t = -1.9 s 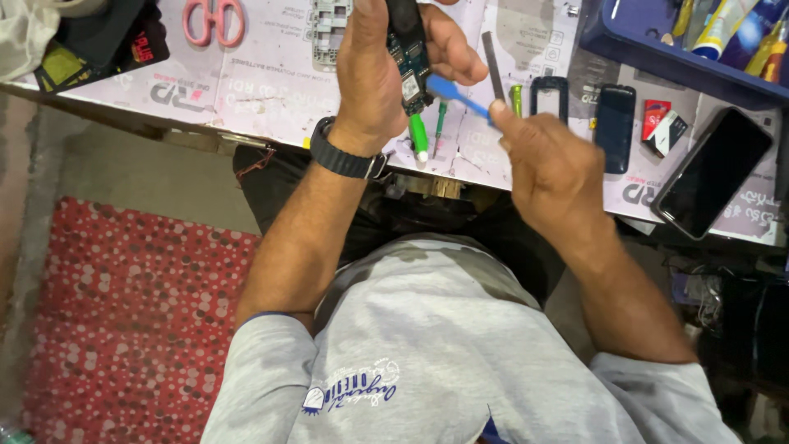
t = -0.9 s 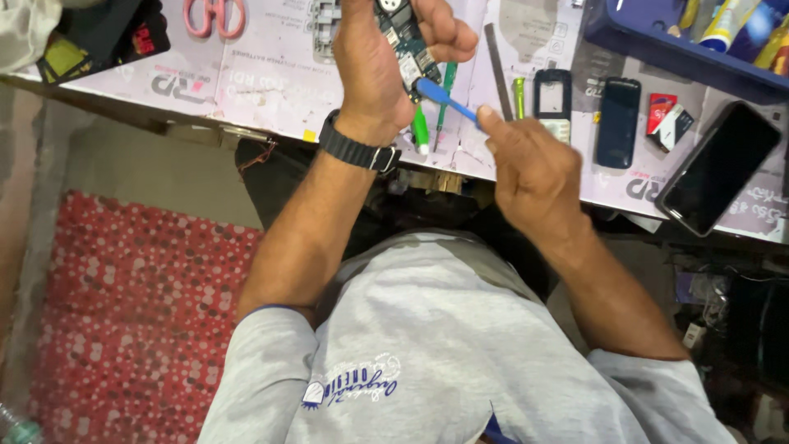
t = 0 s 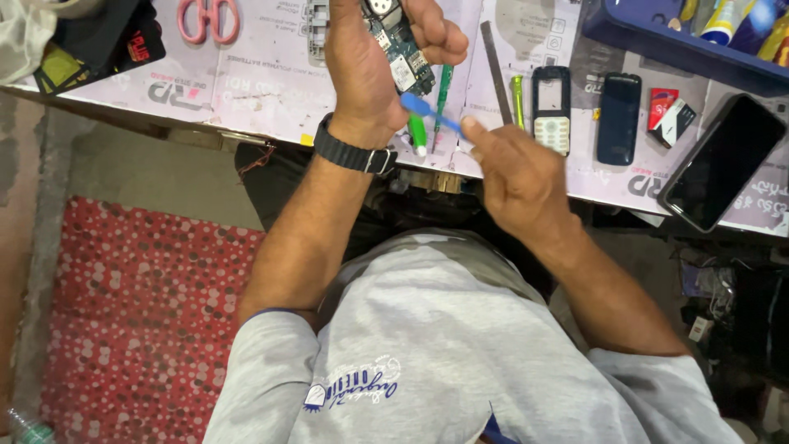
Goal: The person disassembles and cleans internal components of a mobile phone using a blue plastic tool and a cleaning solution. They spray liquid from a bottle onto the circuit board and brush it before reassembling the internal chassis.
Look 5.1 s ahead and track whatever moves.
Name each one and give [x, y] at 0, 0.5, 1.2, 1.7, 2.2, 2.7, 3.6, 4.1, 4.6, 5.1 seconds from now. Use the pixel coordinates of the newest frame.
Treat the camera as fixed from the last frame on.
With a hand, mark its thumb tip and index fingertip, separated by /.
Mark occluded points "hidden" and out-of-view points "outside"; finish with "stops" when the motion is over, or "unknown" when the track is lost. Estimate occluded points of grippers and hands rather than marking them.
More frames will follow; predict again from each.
blue toothbrush: [456, 128] [441, 107] [469, 117] [467, 112] [474, 115] [470, 106] [454, 113] [462, 101] [453, 108] [454, 112]
phone circuit board with screen: [398, 41] [410, 50] [393, 53] [399, 51] [402, 51] [413, 62] stops
left hand: outside/[417, 20] outside/[432, 34] outside/[422, 40] outside/[428, 33] [348, 7]/[439, 7] [355, 7]/[450, 13] [352, 11]/[451, 17] [349, 12]/[448, 20] [349, 18]/[453, 19] [348, 14]/[456, 20]
right hand: [487, 144]/[470, 113] [459, 141]/[451, 105] [492, 141]/[475, 111] [492, 131]/[483, 101] [493, 139]/[485, 105] [486, 132]/[477, 96] [467, 138]/[463, 105] [474, 125]/[468, 96] [468, 132]/[462, 102] [469, 139]/[462, 107]

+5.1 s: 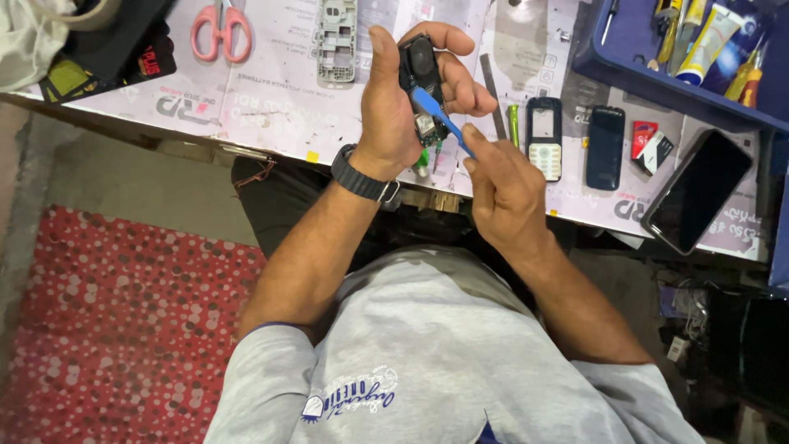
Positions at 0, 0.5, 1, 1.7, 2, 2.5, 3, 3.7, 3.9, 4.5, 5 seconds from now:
blue toothbrush: [459, 133] [462, 142] [468, 125] [472, 115] [502, 102] [499, 106] [504, 101] [502, 106] [514, 97] [511, 105] [513, 106]
phone circuit board with screen: [423, 90] [420, 91] [426, 94] [430, 100] [436, 92] [436, 99] [439, 97] [441, 101] [442, 96] [440, 105] [439, 105]
left hand: [367, 39]/[464, 49] [358, 39]/[464, 47] [361, 45]/[469, 55] [390, 70]/[476, 57] [434, 86]/[474, 63] [467, 94]/[488, 43] [470, 96]/[492, 57] [471, 97]/[491, 62] [469, 96]/[489, 59] [461, 118]/[486, 59] [457, 115]/[483, 54]
right hand: [472, 159]/[467, 129] [472, 161]/[469, 131] [482, 151]/[475, 122] [485, 142]/[485, 105] [507, 137]/[513, 99] [519, 134]/[512, 98] [524, 125]/[512, 95] [534, 127]/[520, 95] [536, 127]/[521, 95] [529, 134]/[524, 103] [530, 138]/[524, 105]

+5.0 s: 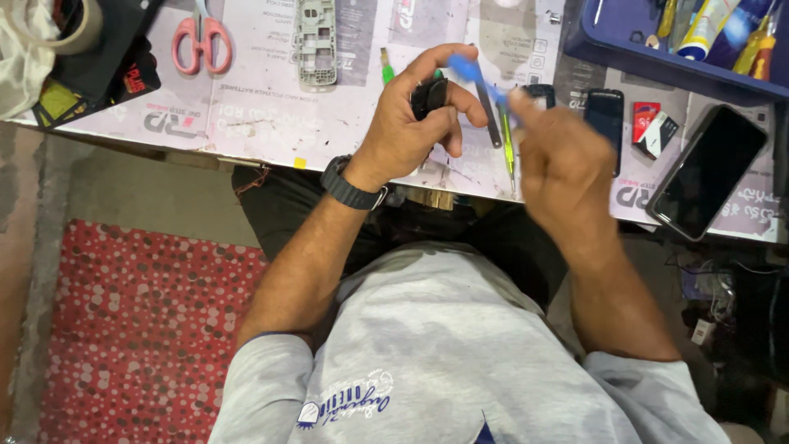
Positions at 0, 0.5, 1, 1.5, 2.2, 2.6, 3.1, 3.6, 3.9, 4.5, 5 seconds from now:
blue toothbrush: [502, 100] [505, 99] [470, 101] [455, 120] [485, 120] [462, 114] [471, 94] [461, 122] [493, 106] [474, 88] [544, 11]
phone circuit board with screen: [428, 104] [425, 103] [407, 73] [407, 67] [401, 79] [416, 59] [394, 76] [386, 79] [376, 80] [409, 109] [374, 102]
left hand: [448, 113]/[469, 48] [453, 116]/[471, 39] [351, 2]/outside [350, 3]/outside [317, 22]/outside [353, 27]/[417, 15] [336, 32]/[418, 30] [316, 44]/[417, 26] [356, 47]/[413, 27] [426, 118]/[453, 76] [389, 80]/[412, 62]
right hand: [522, 131]/[511, 99] [529, 133]/[514, 99] [507, 117]/[488, 87] [498, 133]/[472, 107] [465, 143]/[491, 96] [457, 119]/[460, 103] [473, 123]/[480, 89] [474, 151]/[463, 118] [511, 137]/[500, 97] [500, 99]/[482, 68] [574, 45]/[571, 27]

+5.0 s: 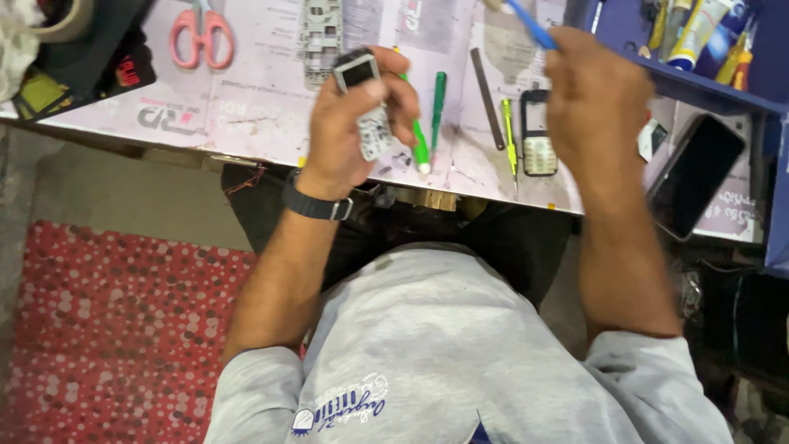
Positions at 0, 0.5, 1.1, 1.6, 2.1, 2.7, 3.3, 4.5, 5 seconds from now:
blue toothbrush: [533, 26] [498, 25] [493, 33] stops
phone circuit board with screen: [365, 105] [345, 83] [440, 80] [447, 64] [414, 66] [410, 70] [438, 63] [396, 95] [397, 91]
gray plastic phone chassis: [322, 39] [322, 39] [322, 39] [319, 5] [302, 57] [323, 76] [292, 70] [307, 98] [320, 94]
left hand: [381, 83]/[404, 66] [349, 60]/[366, 45] [372, 19]/[365, 15] [343, 10]/[320, 2] [338, 44]/[362, 27] [367, 57]/[389, 43] [309, 27]/[372, 26] [307, 57]/[401, 53] [318, 59]/[414, 46]
right hand: [557, 60]/[555, 42] [501, 52]/[510, 42] [452, 76]/[439, 60] [450, 52]/[433, 31] [414, 58]/[406, 28] [403, 82]/[412, 26] [441, 80]/[442, 44] [397, 119]/[404, 75] [395, 118]/[398, 75]

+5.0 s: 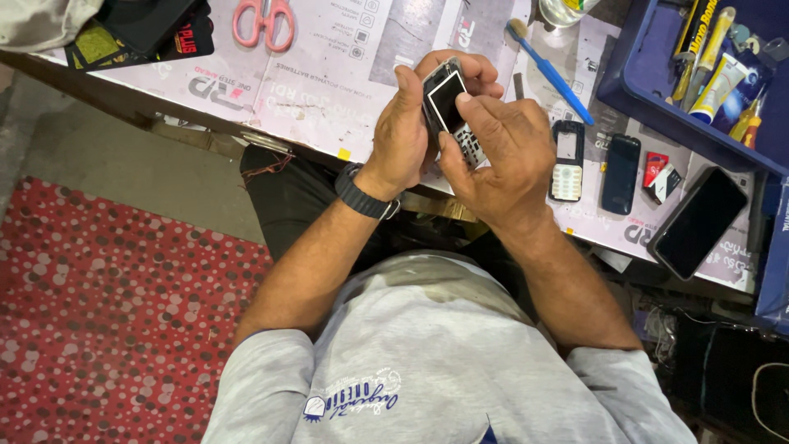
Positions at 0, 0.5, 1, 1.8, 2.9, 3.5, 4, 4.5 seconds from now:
phone circuit board with screen: [455, 113] [457, 115] [457, 113] [421, 99] [454, 121] [461, 113] [468, 132] [475, 137]
gray plastic phone chassis: [449, 111] [451, 112] [452, 110] [416, 100] [454, 118] [464, 110] [472, 129] [478, 133]
left hand: [390, 72]/[475, 75] [397, 73]/[479, 73] [400, 67]/[481, 79] [360, 45]/[441, 50] [423, 85]/[489, 83] [460, 128]/[477, 102] [465, 161]/[480, 106] [466, 169]/[485, 108]
right hand: [444, 138]/[462, 100] [447, 139]/[462, 99] [445, 138]/[460, 99] [485, 145]/[479, 99] [468, 149]/[450, 148] [486, 137]/[503, 131] [481, 141]/[502, 90] [510, 155]/[532, 115]

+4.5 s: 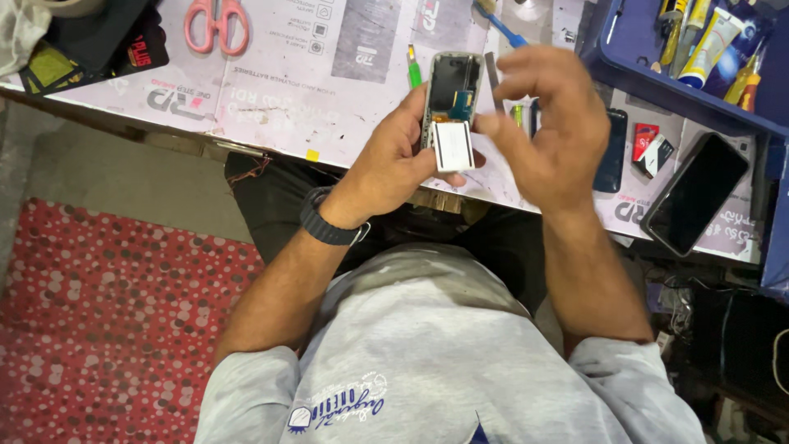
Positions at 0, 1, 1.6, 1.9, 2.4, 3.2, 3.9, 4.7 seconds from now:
phone circuit board with screen: [452, 113] [452, 140] [454, 141] [460, 141] [458, 144] [445, 140] [446, 133] [449, 140]
gray plastic phone chassis: [451, 110] [453, 135] [455, 136] [461, 136] [459, 141] [447, 136] [446, 131] [448, 139]
left hand: [445, 149]/[460, 82] [446, 124]/[476, 112] [448, 121]/[470, 101] [452, 126]/[475, 94] [452, 129]/[464, 109] [432, 113]/[461, 106] [431, 112]/[446, 110] [441, 130]/[441, 119]
right hand: [481, 131]/[499, 85] [463, 111]/[451, 102] [462, 111]/[450, 104] [463, 111]/[446, 102] [462, 114]/[447, 105] [480, 129]/[455, 115] [456, 132]/[457, 145] [494, 143]/[466, 144]

